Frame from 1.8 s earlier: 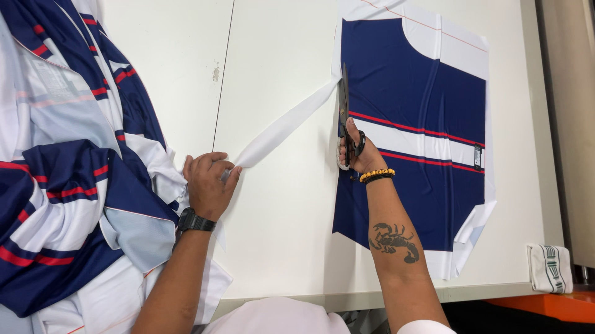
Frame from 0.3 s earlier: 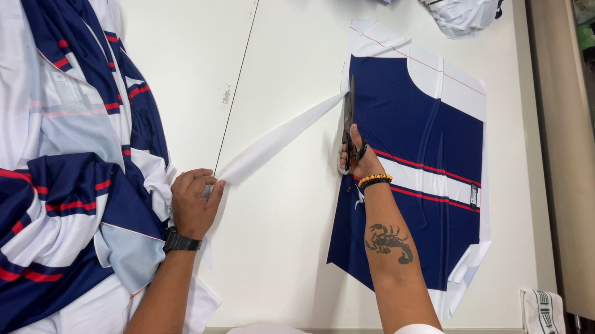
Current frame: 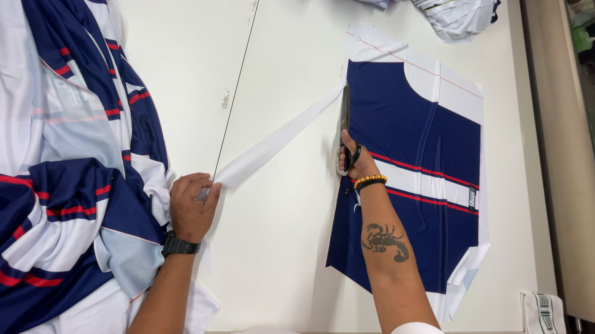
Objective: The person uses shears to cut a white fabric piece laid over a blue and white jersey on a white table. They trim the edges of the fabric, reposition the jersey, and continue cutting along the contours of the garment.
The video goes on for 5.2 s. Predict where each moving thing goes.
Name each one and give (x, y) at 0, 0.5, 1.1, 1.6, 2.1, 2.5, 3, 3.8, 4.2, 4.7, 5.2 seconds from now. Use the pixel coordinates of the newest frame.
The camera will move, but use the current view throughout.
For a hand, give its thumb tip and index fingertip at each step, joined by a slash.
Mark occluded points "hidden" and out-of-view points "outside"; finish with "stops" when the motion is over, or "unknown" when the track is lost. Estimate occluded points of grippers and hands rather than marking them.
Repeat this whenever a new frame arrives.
black-handled shears: (346, 132) (352, 122) (350, 118) (355, 101) (354, 95) (354, 91) (356, 84) (344, 248) (443, 313) (439, 300) outside
navy and white jersey panel: (412, 174) (412, 174) (412, 174) (412, 174) (412, 174) (412, 174) (412, 174) (428, 201) (413, 230) (439, 254) (454, 288)
white fabric strip: (274, 141) (277, 138) (276, 131) (277, 126) (274, 125) (273, 127) (267, 127) (246, 141) (206, 194) stops
left hand: (219, 186)/(212, 188) (216, 184)/(210, 185) (216, 182)/(210, 182) (211, 179)/(205, 180) (209, 179)/(204, 181) (206, 181)/(200, 181) (191, 187)/(188, 185) (150, 189)/(151, 189) (227, 220)/(220, 202) (296, 233)/(301, 210) (310, 285)/(320, 255)
right hand: (345, 128)/(345, 149) (356, 114)/(350, 139) (347, 112)/(349, 131) (359, 93)/(353, 118) (360, 90)/(353, 116) (356, 84)/(352, 108) (360, 75)/(352, 101) (350, 270)/(366, 260) outside/(452, 333) (430, 325)/(442, 325) outside

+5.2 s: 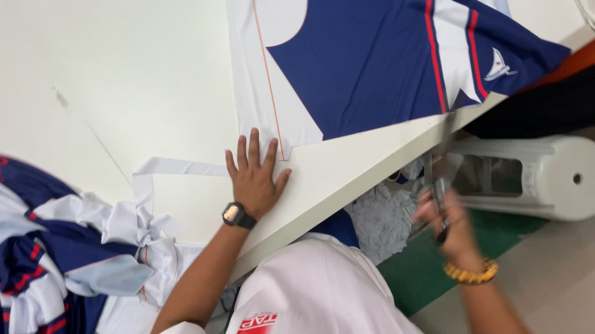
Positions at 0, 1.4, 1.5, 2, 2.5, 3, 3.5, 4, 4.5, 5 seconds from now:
black-handled shears: (441, 181) (302, 192) (302, 190) (300, 190) (305, 196) (327, 202) (333, 206) (338, 206) (347, 201) (354, 202)
navy and white jersey panel: (390, 56) (325, 90) (324, 90) (322, 89) (323, 94) (350, 104) (366, 103) (368, 103) (374, 98) (375, 98)
left hand: (286, 172)/(272, 142) (262, 175)/(260, 152) (262, 175)/(260, 151) (261, 175)/(259, 152) (261, 177)/(258, 155) (262, 176)/(259, 160) (275, 178)/(272, 165) (277, 179)/(274, 166) (281, 179)/(277, 166) (282, 180)/(278, 167)
right hand: (445, 189)/(428, 196) (294, 215)/(290, 230) (294, 214)/(290, 229) (292, 212)/(290, 229) (303, 222)/(295, 233) (336, 226)/(331, 242) (343, 231)/(344, 246) (347, 231)/(354, 246) (356, 227)/(370, 242) (364, 227)/(379, 238)

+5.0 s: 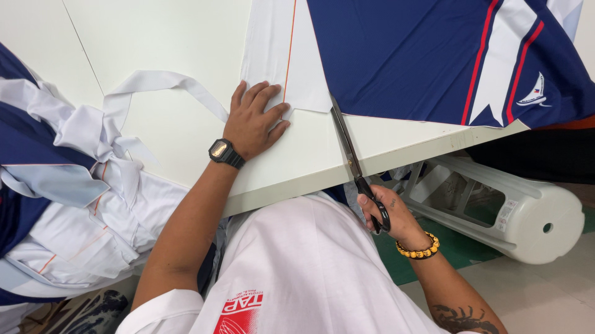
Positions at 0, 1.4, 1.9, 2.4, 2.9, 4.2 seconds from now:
black-handled shears: (354, 167) (347, 167) (342, 147) (339, 142) (340, 144) (332, 126)
navy and white jersey panel: (423, 58) (414, 39) (409, 33) (404, 27) (400, 27) (391, 19)
right hand: (357, 195)/(367, 210) (350, 194)/(358, 210) (346, 174)/(350, 192) (342, 171)/(348, 189) (340, 173)/(348, 189) (335, 149)/(339, 168)

